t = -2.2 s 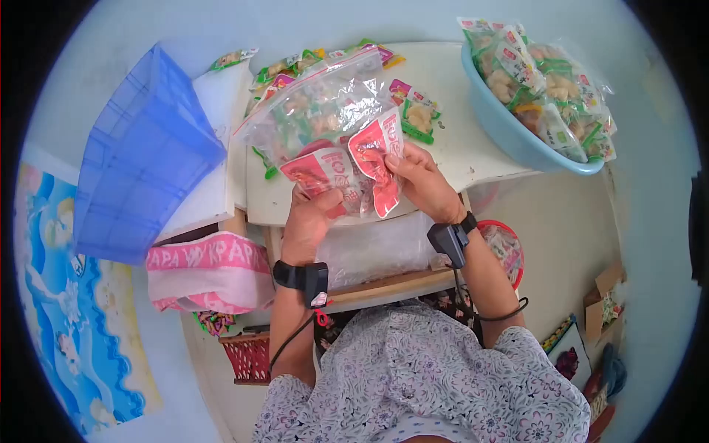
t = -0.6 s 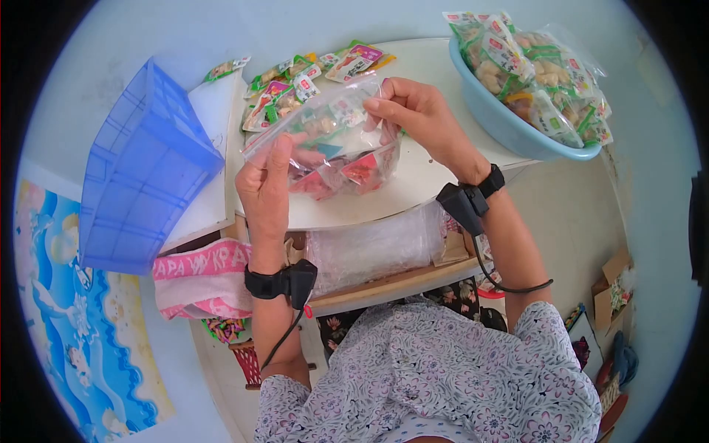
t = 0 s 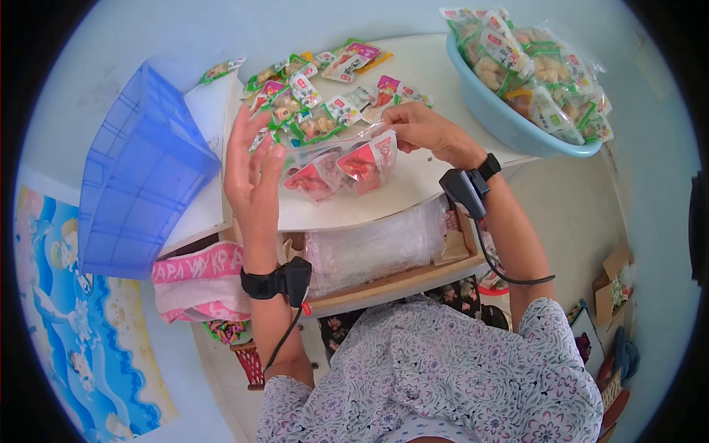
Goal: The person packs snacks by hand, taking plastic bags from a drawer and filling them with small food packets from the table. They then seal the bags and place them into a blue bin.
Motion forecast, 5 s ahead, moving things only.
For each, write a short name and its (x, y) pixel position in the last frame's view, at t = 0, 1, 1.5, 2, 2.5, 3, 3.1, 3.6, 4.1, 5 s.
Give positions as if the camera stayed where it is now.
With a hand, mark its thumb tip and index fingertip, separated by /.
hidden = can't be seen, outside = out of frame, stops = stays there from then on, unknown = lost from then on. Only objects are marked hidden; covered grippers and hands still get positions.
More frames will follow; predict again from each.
clear zip bag of red snack packets: (339, 163) (337, 187) (556, 223) (516, 281) hidden hidden hidden hidden hidden hidden
clear zip bag with red seal line: hidden hidden hidden hidden hidden hidden hidden hidden (338, 267) (327, 282)
left hand: (293, 147)/(248, 108) (341, 200)/(334, 195) (394, 179)/(392, 163) (379, 172)/(370, 159) (384, 171)/(367, 158) (387, 170)/(377, 154) (379, 169)/(380, 152) (290, 235)/(296, 215) (272, 275)/(274, 259) (309, 286)/(310, 292)
right hand: (378, 134)/(389, 141) (387, 185)/(396, 175) (575, 230)/(571, 228) (527, 284)/(525, 283) (513, 271)/(512, 264) (512, 236)/(512, 228) (514, 228)/(515, 218) (405, 264)/(400, 260) (357, 271)/(350, 268) (362, 301)/(355, 298)

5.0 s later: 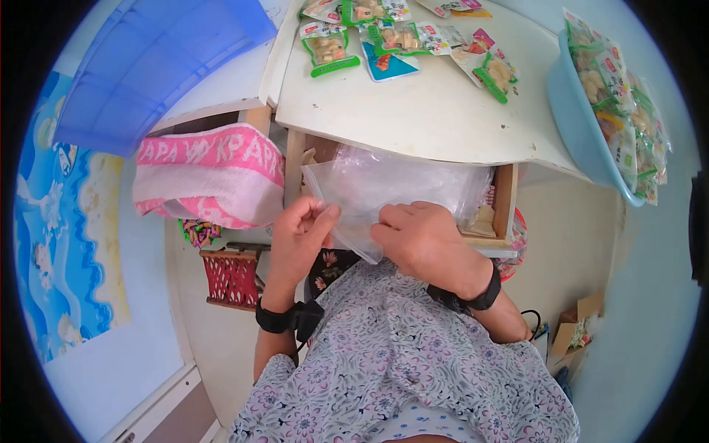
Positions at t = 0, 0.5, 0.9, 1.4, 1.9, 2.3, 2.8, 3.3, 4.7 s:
clear zip bag with red seal line: (360, 210) (366, 203) (401, 173) (413, 163) (456, 124) (455, 108) (514, 103) (553, 127) (435, 119)
left hand: (335, 209)/(333, 217) (360, 191)/(348, 193) (409, 155)/(397, 148) (413, 135)/(401, 133) (447, 115)/(443, 112) (455, 119)/(446, 112) (505, 242)/(486, 177) (510, 251)/(506, 215) (433, 140)/(418, 132)
right hand: (394, 246)/(390, 240) (369, 199)/(362, 197) (410, 146)/(401, 154) (422, 151)/(415, 150) (468, 108)/(461, 106) (465, 125)/(461, 117) (530, 99)/(533, 91) (598, 123)/(594, 108) (456, 138)/(456, 129)

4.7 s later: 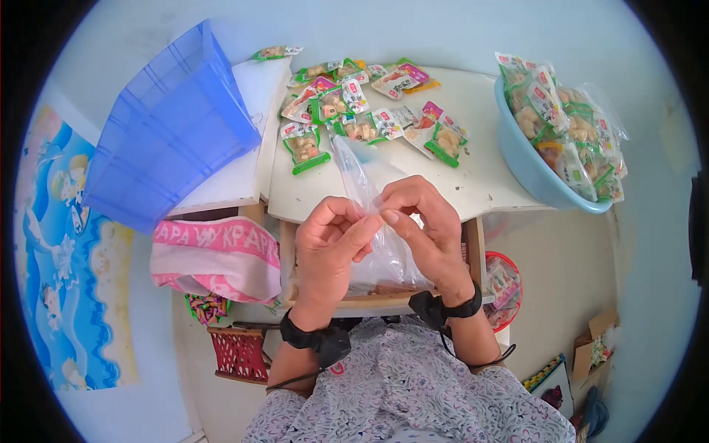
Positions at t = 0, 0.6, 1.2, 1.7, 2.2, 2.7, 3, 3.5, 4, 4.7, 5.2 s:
clear zip bag with red seal line: (371, 205) (272, 212) (328, 192) (329, 184) (331, 187) (333, 188) (351, 190) (373, 178) (358, 196) (369, 189) (377, 194)
green and white snack packet: (446, 141) (446, 141) (446, 141) (449, 151) (455, 183) (477, 209) (469, 200) (444, 205) (419, 206) (422, 206) (363, 190)
left hand: (372, 220)/(361, 216) (306, 216)/(301, 213) (363, 194)/(358, 197) (365, 200)/(361, 200) (365, 198)/(362, 199) (368, 198)/(363, 201) (384, 201)/(379, 204) (403, 202)/(401, 202) (400, 203)/(394, 205) (418, 194)/(414, 190) (428, 199)/(437, 197)
right hand: (389, 215)/(388, 209) (316, 228)/(318, 226) (453, 144)/(455, 137) (435, 158)/(448, 112) (452, 181)/(466, 146) (489, 186)/(492, 185) (489, 193)/(491, 194) (464, 191)/(460, 193) (434, 192)/(435, 191) (429, 206)/(429, 178) (399, 204)/(398, 196)

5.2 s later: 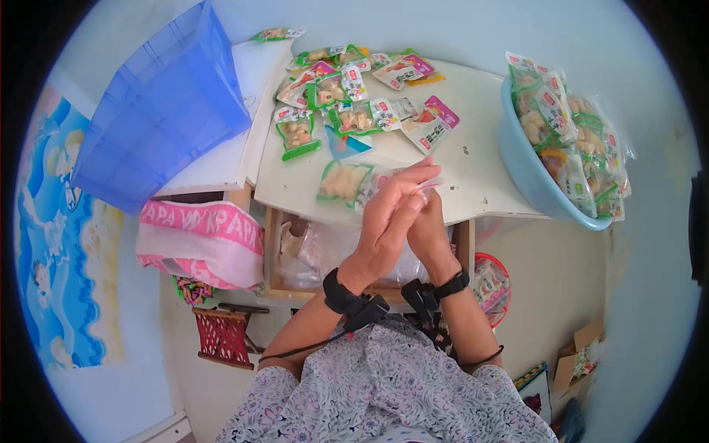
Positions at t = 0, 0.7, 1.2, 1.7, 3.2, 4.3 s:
clear zip bag with red seal line: (366, 188) (357, 186) (348, 185) (348, 191) (394, 189) (384, 186)
green and white snack packet: (351, 184) (317, 181) (316, 183) (319, 186) (372, 207) (379, 211)
green and white snack packet: (363, 117) (363, 117) (361, 120) (395, 112) (391, 177) (383, 165)
left hand: (418, 199)/(428, 198) (368, 191)/(369, 194) (384, 214)/(376, 205) (378, 230)/(366, 214) (356, 159)/(344, 137) (374, 180)/(372, 152)
right hand: (389, 200)/(388, 191) (399, 129)/(403, 133) (376, 127)/(375, 85) (419, 113)/(424, 121) (413, 173)/(412, 178) (392, 173)/(395, 163)

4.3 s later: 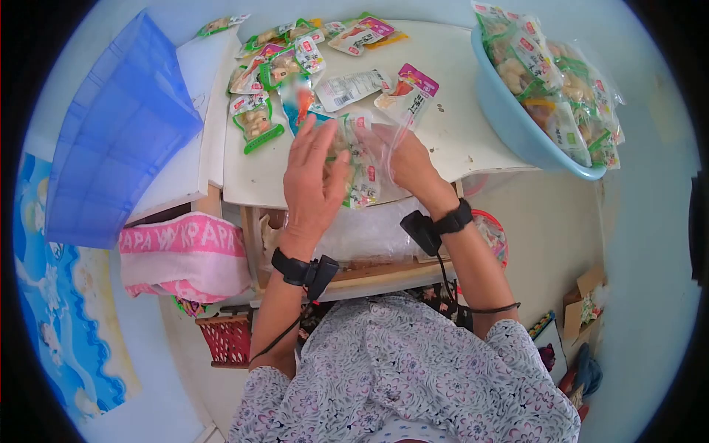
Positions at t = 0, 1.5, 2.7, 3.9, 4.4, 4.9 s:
clear zip bag with red seal line: (357, 161) (362, 153) (382, 163) (376, 156) (360, 161) (348, 157)
green and white snack packet: (354, 190) (322, 187) (322, 187) (342, 180) (331, 187) (313, 190)
green and white snack packet: (352, 138) (325, 139) (325, 139) (332, 138) (349, 138) (332, 136)
green and white snack packet: (255, 121) (251, 117) (480, 181) (438, 147) hidden hidden
left hand: (344, 156)/(336, 127) (266, 127)/(252, 123) (418, 171)/(396, 122) (411, 133)/(416, 95) (431, 135)/(443, 99) (410, 134)/(411, 102)
right hand: (362, 145)/(365, 134) (446, 144)/(435, 135) (510, 180)/(500, 174) (461, 141)/(452, 147) (408, 130)/(397, 130) (394, 134)/(382, 120)

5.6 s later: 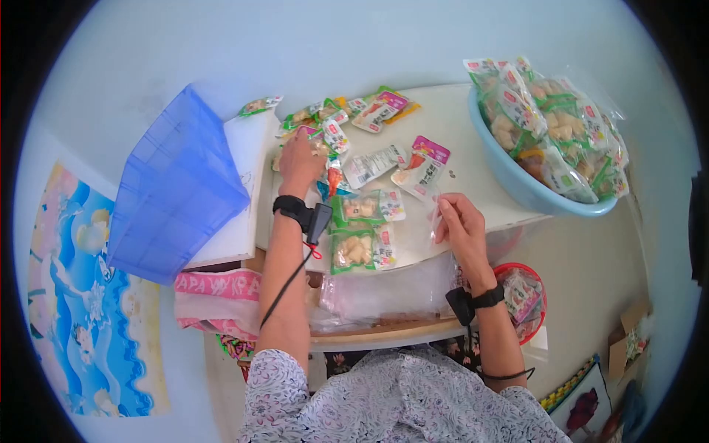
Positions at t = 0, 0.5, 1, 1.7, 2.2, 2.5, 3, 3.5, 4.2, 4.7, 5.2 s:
clear zip bag with red seal line: (382, 229) (380, 235) (380, 235) (385, 234) (381, 236) (381, 238) (376, 239) (371, 234) (343, 218) (339, 223) (356, 201)
green and white snack packet: (361, 249) (361, 249) (361, 249) (376, 258) (365, 259) (349, 265) (333, 265) hidden hidden hidden hidden
green and white snack packet: (323, 142) (323, 138) (445, 243) (456, 226) (430, 237) (396, 228) (352, 242) (371, 242) hidden hidden hidden
left hand: (321, 157)/(303, 129) (323, 157)/(307, 139) (427, 256)/(415, 224) (431, 237)/(428, 233) (422, 234)/(422, 231) (434, 240)/(435, 236) (401, 246)/(401, 233) (368, 255)/(365, 230) (358, 255)/(339, 226) (359, 246)/(297, 200) (369, 232)/(360, 211)
right hand: (443, 202)/(436, 205) (460, 200)/(449, 197) (476, 236)/(471, 233) (480, 227)/(477, 229) (443, 236)/(442, 238) (431, 236)/(427, 235) (398, 250)/(405, 247) (442, 222)/(444, 209) (386, 195)/(374, 144) (359, 186)/(302, 152) (395, 224)/(407, 140)

